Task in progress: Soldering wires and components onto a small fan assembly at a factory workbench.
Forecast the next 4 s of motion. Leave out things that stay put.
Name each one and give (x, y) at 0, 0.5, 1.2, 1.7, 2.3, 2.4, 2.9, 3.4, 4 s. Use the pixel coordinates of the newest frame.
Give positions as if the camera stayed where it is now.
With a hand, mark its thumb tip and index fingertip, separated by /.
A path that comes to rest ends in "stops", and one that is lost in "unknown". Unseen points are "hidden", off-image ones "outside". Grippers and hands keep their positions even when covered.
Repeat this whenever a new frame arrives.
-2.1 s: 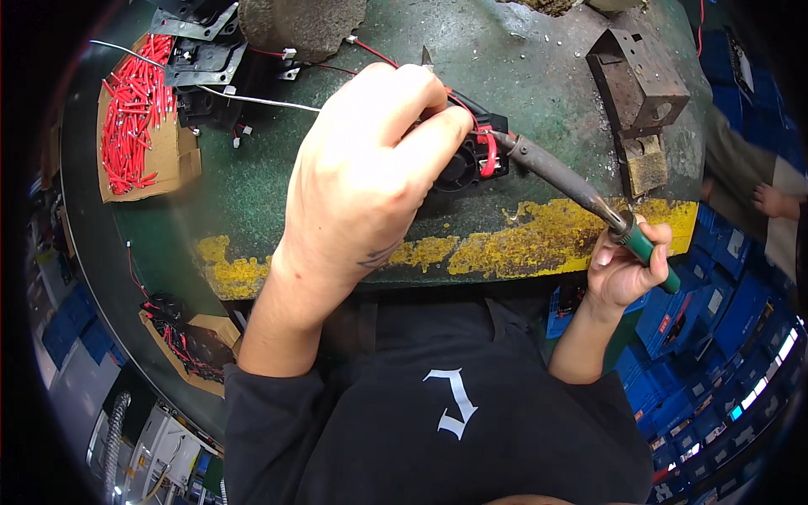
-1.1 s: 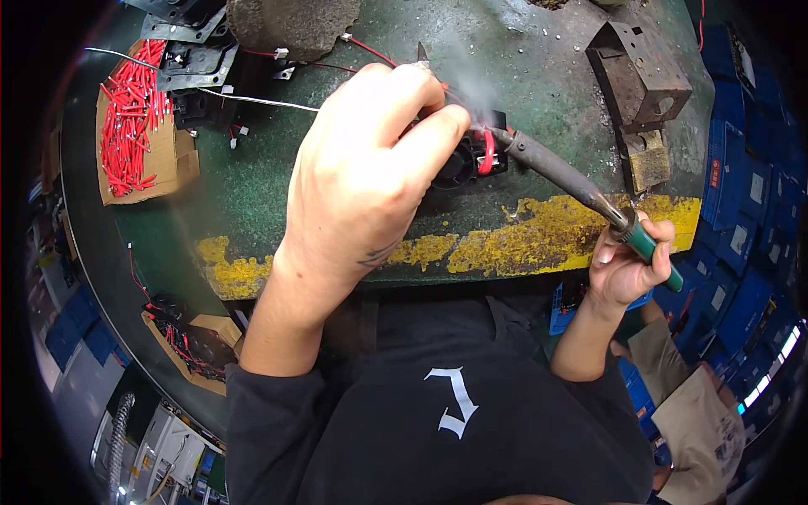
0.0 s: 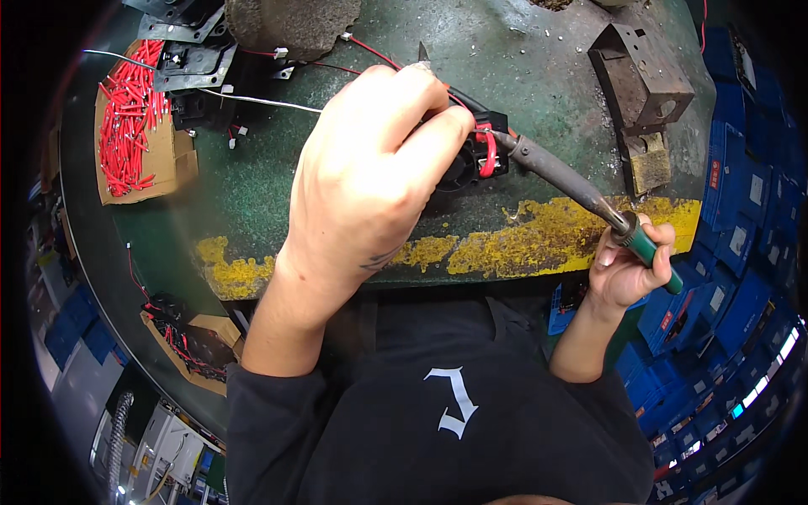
green-handled soldering iron: (588, 197) (588, 197) (588, 197) (589, 197) (589, 196) (589, 196) (598, 191) (608, 181) (617, 178)
silver solder wire: (279, 104) (280, 103) (281, 102) (283, 102) (286, 103) (287, 102) (237, 126) (199, 156) (197, 148)
black dual-fan assembly: (453, 163) (453, 163) (453, 163) (453, 163) (453, 163) (453, 163) (453, 163) (415, 147) (411, 139)
right hand: (669, 252)/(648, 229) (669, 251)/(648, 228) (670, 252)/(648, 229) (670, 252)/(649, 228) (670, 251)/(648, 230) (670, 251)/(648, 230) (674, 254)/(654, 229) (672, 248)/(652, 220) (670, 239)/(652, 210)

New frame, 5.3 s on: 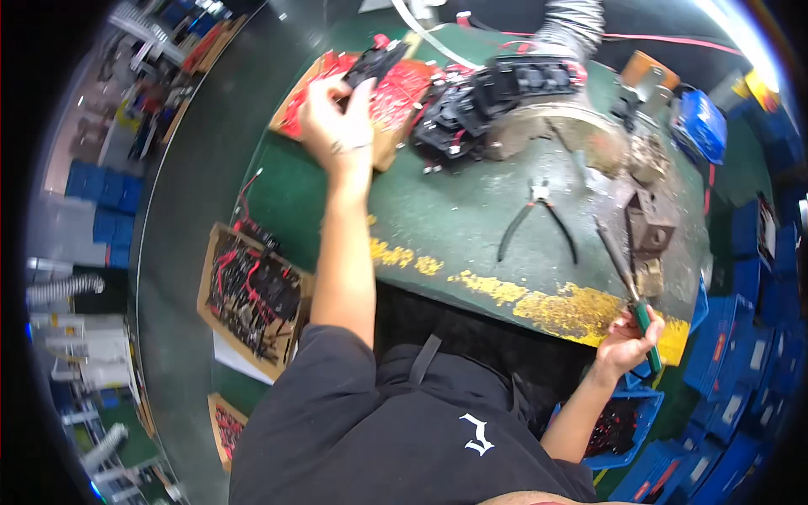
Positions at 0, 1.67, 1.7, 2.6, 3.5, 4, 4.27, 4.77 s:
silver solder wire: hidden (324, 100) (341, 108) (432, 150) (441, 119) (436, 124) (427, 123) (430, 135)
black dual-fan assembly: (369, 68) (402, 94) stops
black dual-fan assembly: hidden (367, 186) (386, 190) (541, 224) (545, 227) (533, 233) (539, 217) (522, 221)
left hand: (380, 82)/(358, 92) (368, 159)/(356, 170) (389, 165)/(374, 172) (509, 237)/(520, 197) (519, 190)/(551, 186) (547, 238)/(523, 204) (549, 211)/(523, 174) (524, 235)/(537, 194)

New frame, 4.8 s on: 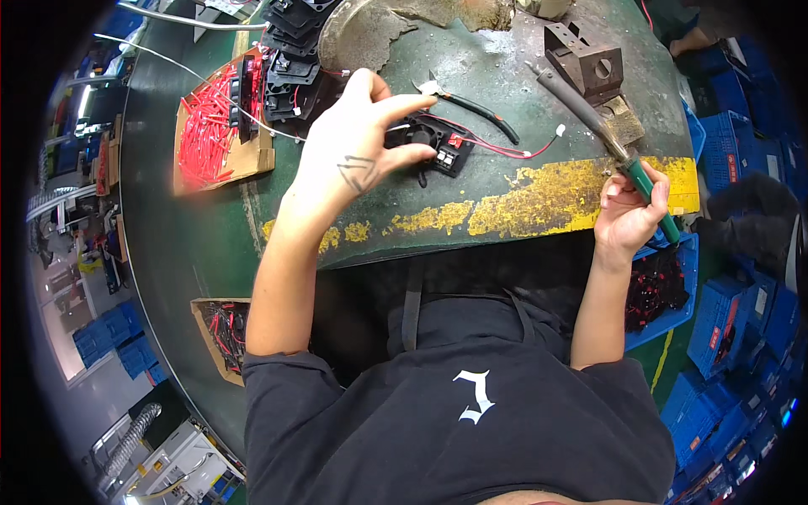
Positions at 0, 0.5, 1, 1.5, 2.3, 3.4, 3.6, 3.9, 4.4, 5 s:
green-handled soldering iron: (609, 140) (612, 137) (615, 137) (615, 138) (612, 140) (610, 140) (609, 139) (605, 148) (600, 181) (608, 157)
silver solder wire: (263, 125) (305, 109) (302, 113) (288, 118) (258, 119) (293, 136) (294, 128) (249, 140) (285, 149) (229, 185)
black dual-fan assembly: (413, 138) (438, 156) (432, 148) (422, 145) (404, 141) (441, 138) stops
left hand: (428, 150)/(418, 98) (474, 145)/(449, 123) (467, 112)/(440, 102) (427, 102)/(429, 91) (406, 155)/(404, 107) (446, 168)/(428, 109) (427, 160)/(425, 96) (376, 155)/(391, 127) (402, 159)/(415, 142) (320, 202)/(319, 209)
right hand: (666, 186)/(642, 165) (667, 186)/(643, 162) (669, 186)/(644, 161) (669, 186)/(643, 161) (664, 184)/(642, 163) (666, 185)/(642, 162) (667, 185)/(642, 162) (662, 186)/(639, 166) (672, 230)/(652, 204) (672, 189)/(650, 179)

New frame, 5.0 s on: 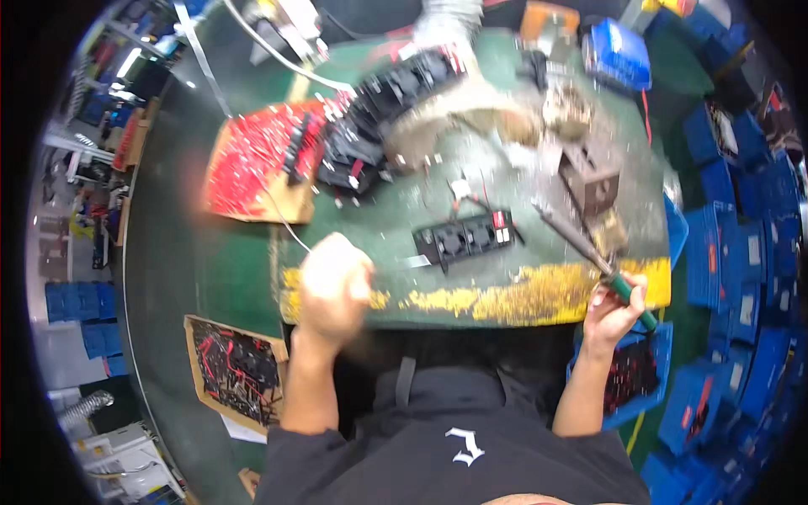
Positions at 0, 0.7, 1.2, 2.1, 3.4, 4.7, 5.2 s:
green-handled soldering iron: (597, 261) (593, 241) (591, 240) (594, 241) (584, 255) (584, 286) (579, 290)
silver solder wire: (288, 227) (296, 304) (316, 350) (340, 368) (333, 230) (356, 235) (361, 237)
left hand: (368, 267)/(364, 272) (375, 383)/(378, 384) (385, 422)/(387, 424) (360, 456)/(372, 456) (446, 264)/(464, 247) (460, 256)/(476, 248) (470, 251)/(483, 245)
right hand: (648, 288)/(630, 280) (632, 256)/(617, 251) (631, 255)/(616, 249) (632, 255)/(616, 246) (636, 289)/(621, 272) (639, 312)/(626, 290) (634, 316)/(620, 295)

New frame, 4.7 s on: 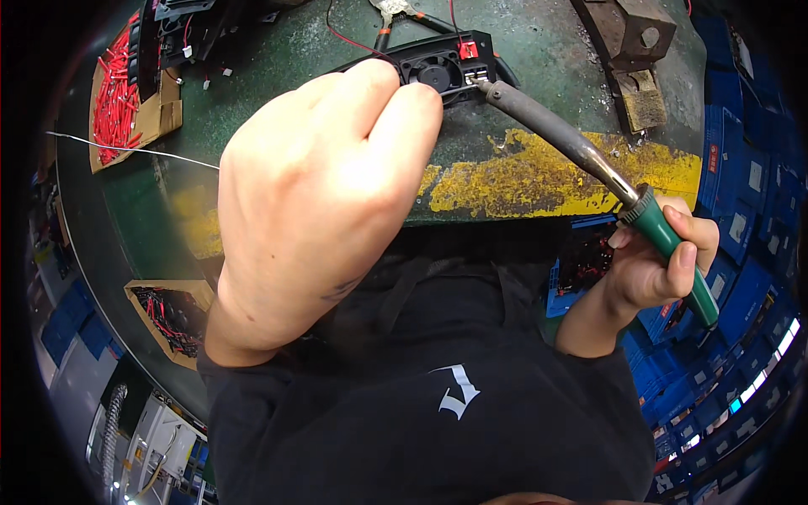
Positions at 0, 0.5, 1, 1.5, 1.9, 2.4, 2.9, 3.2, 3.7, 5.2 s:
green-handled soldering iron: (611, 178) (601, 181) (610, 187) (606, 188) (616, 192) (606, 192) (605, 189) (605, 188) (606, 188) (680, 202)
silver solder wire: (170, 155) (170, 159) (169, 139) (161, 139) (102, 119) (130, 146) (203, 138) (203, 140) (205, 141) (276, 202)
left hand: (385, 122)/(414, 104) (402, 111)/(427, 98) (466, 103)/(484, 91) (444, 87)/(457, 77) (382, 68)/(424, 44) (328, 121)/(321, 81) (411, 134)/(418, 117) (419, 117)/(428, 104) (425, 118)/(434, 106) (441, 311)/(440, 279)
right hand: (691, 250)/(675, 205) (682, 251)/(666, 209) (675, 250)/(663, 209) (672, 250)/(660, 208) (680, 263)/(668, 218) (669, 260)/(661, 222) (670, 256)/(657, 216) unknown

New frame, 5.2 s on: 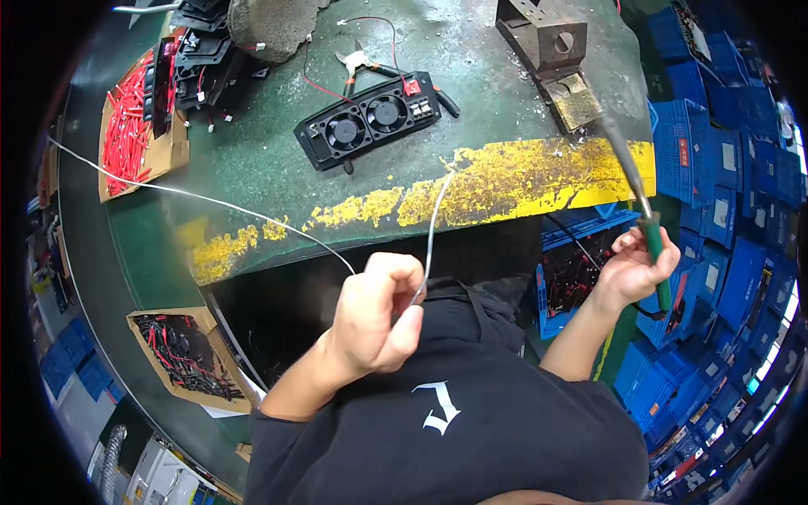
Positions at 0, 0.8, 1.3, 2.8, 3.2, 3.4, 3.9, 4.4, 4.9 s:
green-handled soldering iron: (636, 187) (625, 204) (640, 210) (630, 204) (634, 200) (634, 204) (638, 204) (642, 209) (635, 211)
silver solder wire: (271, 220) (276, 213) (281, 217) (257, 196) (258, 197) (260, 197) (264, 197) (270, 202) (271, 206)
left hand: (415, 307)/(410, 279) (447, 330)/(445, 302) (462, 329)/(460, 298) (284, 276)/(336, 244) (281, 274)/(332, 243) unknown
right hand: (672, 252)/(658, 226) (646, 256)/(651, 237) (670, 278)/(665, 252) (669, 237)/(643, 241) (670, 242)/(651, 231) (669, 245)/(651, 237) (664, 244)/(656, 230) (651, 258)/(667, 245) (644, 259)/(650, 249)

